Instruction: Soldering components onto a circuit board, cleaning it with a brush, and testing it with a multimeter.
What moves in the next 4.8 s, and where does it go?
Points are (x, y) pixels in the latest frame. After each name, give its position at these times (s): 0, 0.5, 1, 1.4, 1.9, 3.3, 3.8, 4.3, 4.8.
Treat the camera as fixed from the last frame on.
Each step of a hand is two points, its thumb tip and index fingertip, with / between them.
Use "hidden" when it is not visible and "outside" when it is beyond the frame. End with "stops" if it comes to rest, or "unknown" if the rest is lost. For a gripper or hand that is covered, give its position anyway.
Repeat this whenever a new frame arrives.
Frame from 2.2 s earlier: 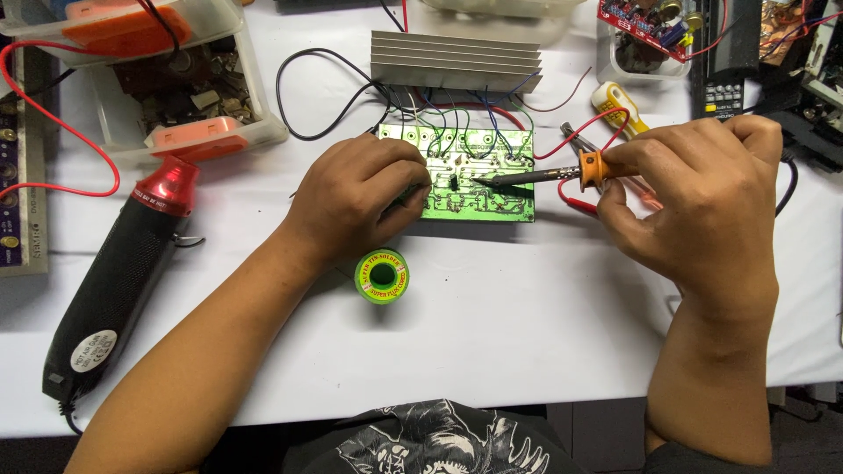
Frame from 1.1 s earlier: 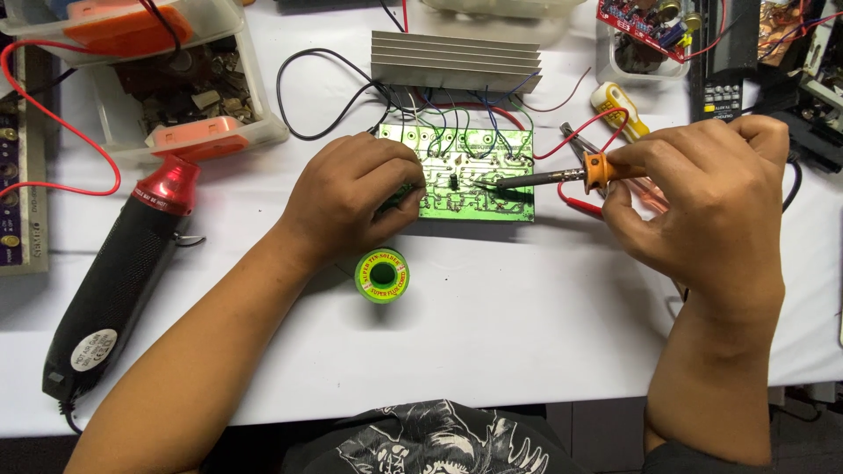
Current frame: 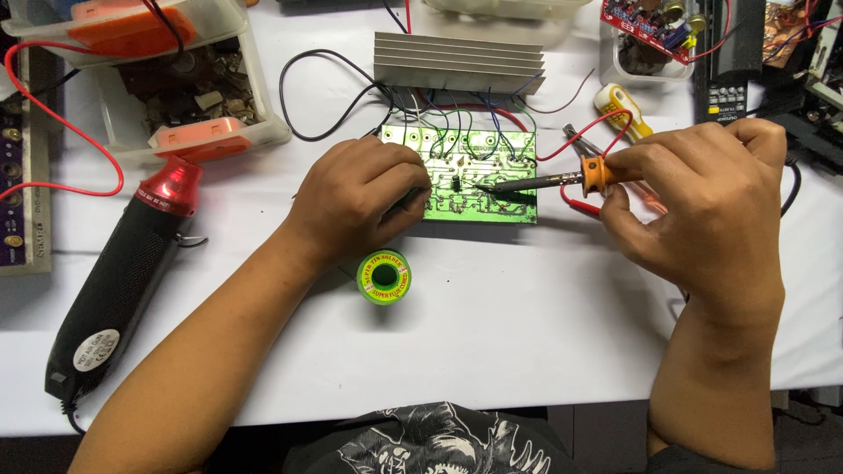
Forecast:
orange-handled soldering iron: (594, 174) (595, 173) (592, 174) (593, 176) (592, 175) (592, 176) (599, 180) (661, 167) (775, 166)
thin strand of solder wire: hidden hidden hidden hidden hidden (298, 193) (298, 195) (338, 278) (316, 280)
left hand: (422, 181)/(418, 186) (419, 180)/(417, 184) (422, 181)/(420, 186) (423, 179)/(422, 187) (429, 180)/(424, 186) (434, 182)/(434, 181) (436, 184)/(443, 179) (379, 168)/(376, 169) (345, 136)/(341, 134)
right hand: (618, 172)/(617, 177) (627, 168)/(618, 177) (625, 171)/(619, 174) (627, 171)/(619, 177) (624, 172)/(618, 174) (624, 167)/(617, 173) (621, 174)/(619, 172) (662, 147)/(660, 140) (732, 144)/(730, 114)

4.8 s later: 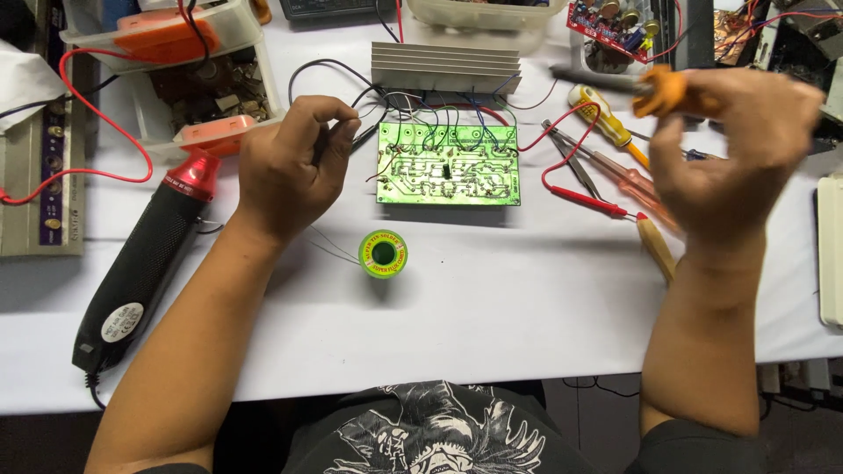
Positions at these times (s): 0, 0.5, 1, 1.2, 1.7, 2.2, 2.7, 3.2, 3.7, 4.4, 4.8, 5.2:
orange-handled soldering iron: (661, 91) (745, 177) (799, 233) (819, 253) (789, 253) (779, 247) stops
thin strand of solder wire: (323, 244) (324, 271) (318, 264) (313, 265) (304, 285) (305, 286) (318, 281) stops
left hand: (347, 122)/(344, 121) (330, 159)/(330, 157) (326, 195)/(329, 190) (325, 193)/(327, 193) (323, 208)/(326, 202) (323, 203)/(329, 195) (326, 194)/(346, 176) (304, 185)/(323, 243) (289, 178)/(326, 154) (339, 190)/(360, 169) (343, 190)/(364, 173) (315, 169)/(334, 145)

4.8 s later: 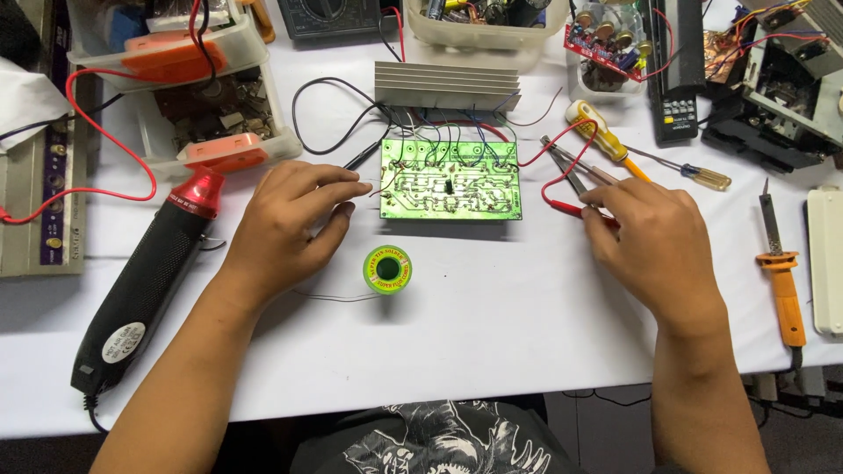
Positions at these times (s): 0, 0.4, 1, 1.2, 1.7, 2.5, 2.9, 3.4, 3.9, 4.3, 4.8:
wooden brush with red tip: (686, 300) (686, 300) (686, 300) (686, 300) (705, 310) (460, 88) (453, 109) (448, 111) (472, 93) (469, 101) (471, 109)
left hand: (346, 205)/(368, 188) (318, 185)/(337, 161) (341, 203)/(359, 186) (341, 198)/(360, 176) (362, 205)/(374, 181) (378, 218)/(392, 181) (378, 220)/(389, 197) stops
right hand: (597, 209)/(589, 200) (642, 180)/(637, 170) (713, 116)/(696, 91) (718, 186)/(712, 168) (707, 334)/(701, 323) (449, 137)/(461, 105) (424, 154)/(448, 129) (423, 148)/(451, 129) (447, 129)/(476, 113) (453, 140)/(481, 122) (457, 148)/(488, 131)

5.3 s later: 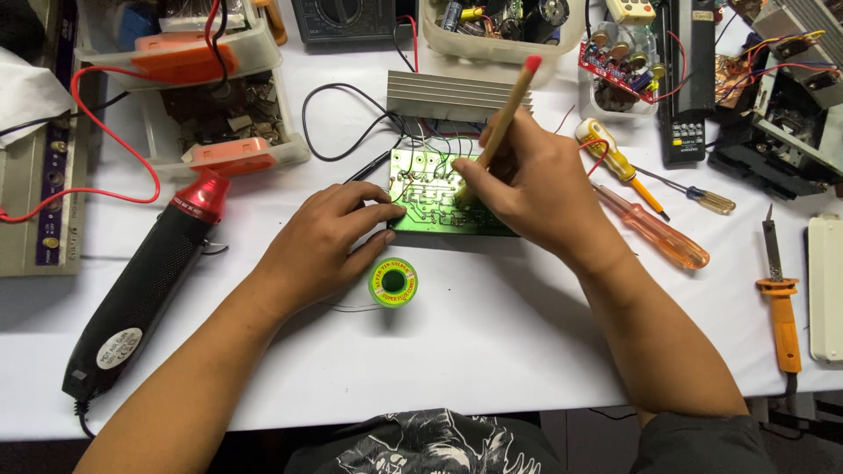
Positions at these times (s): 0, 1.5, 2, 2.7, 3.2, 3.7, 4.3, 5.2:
wooden brush with red tip: (495, 136) (597, 175) (607, 162) (816, 149) (566, 308) (557, 307) stops
small screwdriver with clear yellowish handle: (686, 192) (686, 192) (686, 192) (686, 192) (686, 192) (673, 181) (645, 166) (575, 127)
left hand: (390, 231)/(401, 213) (387, 221)/(387, 181) (402, 214)/(394, 153) (401, 218)/(399, 171) (379, 199)/(380, 170) (389, 208)/(392, 181) (381, 189)/(384, 173) (460, 189)/(451, 199)
right hand: (464, 153)/(495, 145) (558, 171)/(573, 157) (591, 150)/(581, 146) (751, 181)/(762, 155) (576, 309)/(577, 280) (694, 189)/(686, 177) (713, 171)/(706, 160) (489, 155)/(481, 142)

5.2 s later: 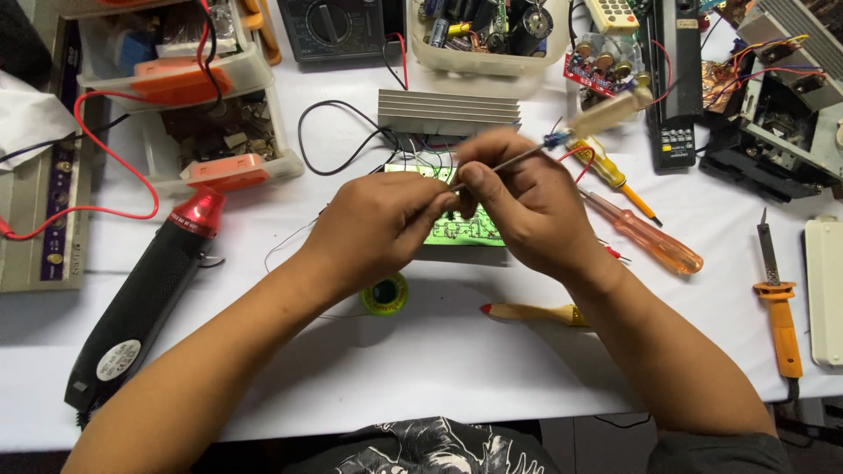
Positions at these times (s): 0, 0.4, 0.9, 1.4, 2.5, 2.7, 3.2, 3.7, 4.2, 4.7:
small screwdriver with clear yellowish handle: (553, 140) (581, 143) (569, 169) (547, 172) (544, 175) (545, 172) (537, 167) (536, 168) (537, 173) (683, 93)
left hand: (444, 201)/(438, 211) (411, 233)/(391, 181) (404, 242)/(393, 173) (406, 243)/(388, 168) (403, 242)/(389, 171) (402, 242)/(390, 171) (403, 243)/(389, 172) stops
right hand: (470, 169)/(463, 156) (505, 163)/(508, 160) (492, 192)/(504, 182) (484, 197)/(494, 193) (480, 196)/(491, 193) (480, 193)/(489, 190) (477, 197)/(488, 187) (477, 196)/(489, 190) (478, 197)/(490, 190) (597, 142)/(594, 123)

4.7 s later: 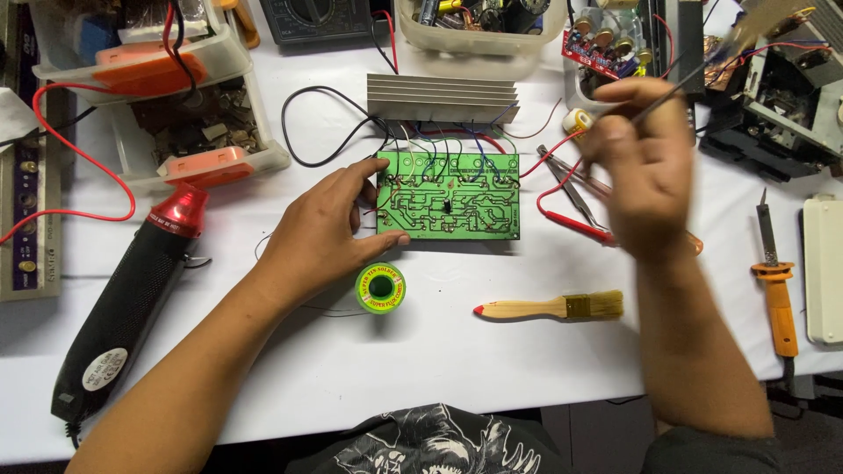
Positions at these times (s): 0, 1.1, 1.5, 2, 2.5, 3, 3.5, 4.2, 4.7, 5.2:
wooden brush with red tip: (549, 308) (545, 310) (622, 153) (524, 151) (504, 164) (542, 157) (525, 154) (548, 150) (530, 156) (510, 177)
small screwdriver with clear yellowish handle: (698, 71) (558, 135) stops
right hand: (601, 125)/(598, 104) (562, 322)/(557, 300) (560, 186)/(563, 159) (485, 168)/(501, 147) (481, 176)/(499, 156) (494, 177)/(510, 154) (496, 171)/(512, 150) (504, 169)/(518, 147) (496, 169)/(512, 154) (484, 187)/(501, 168)

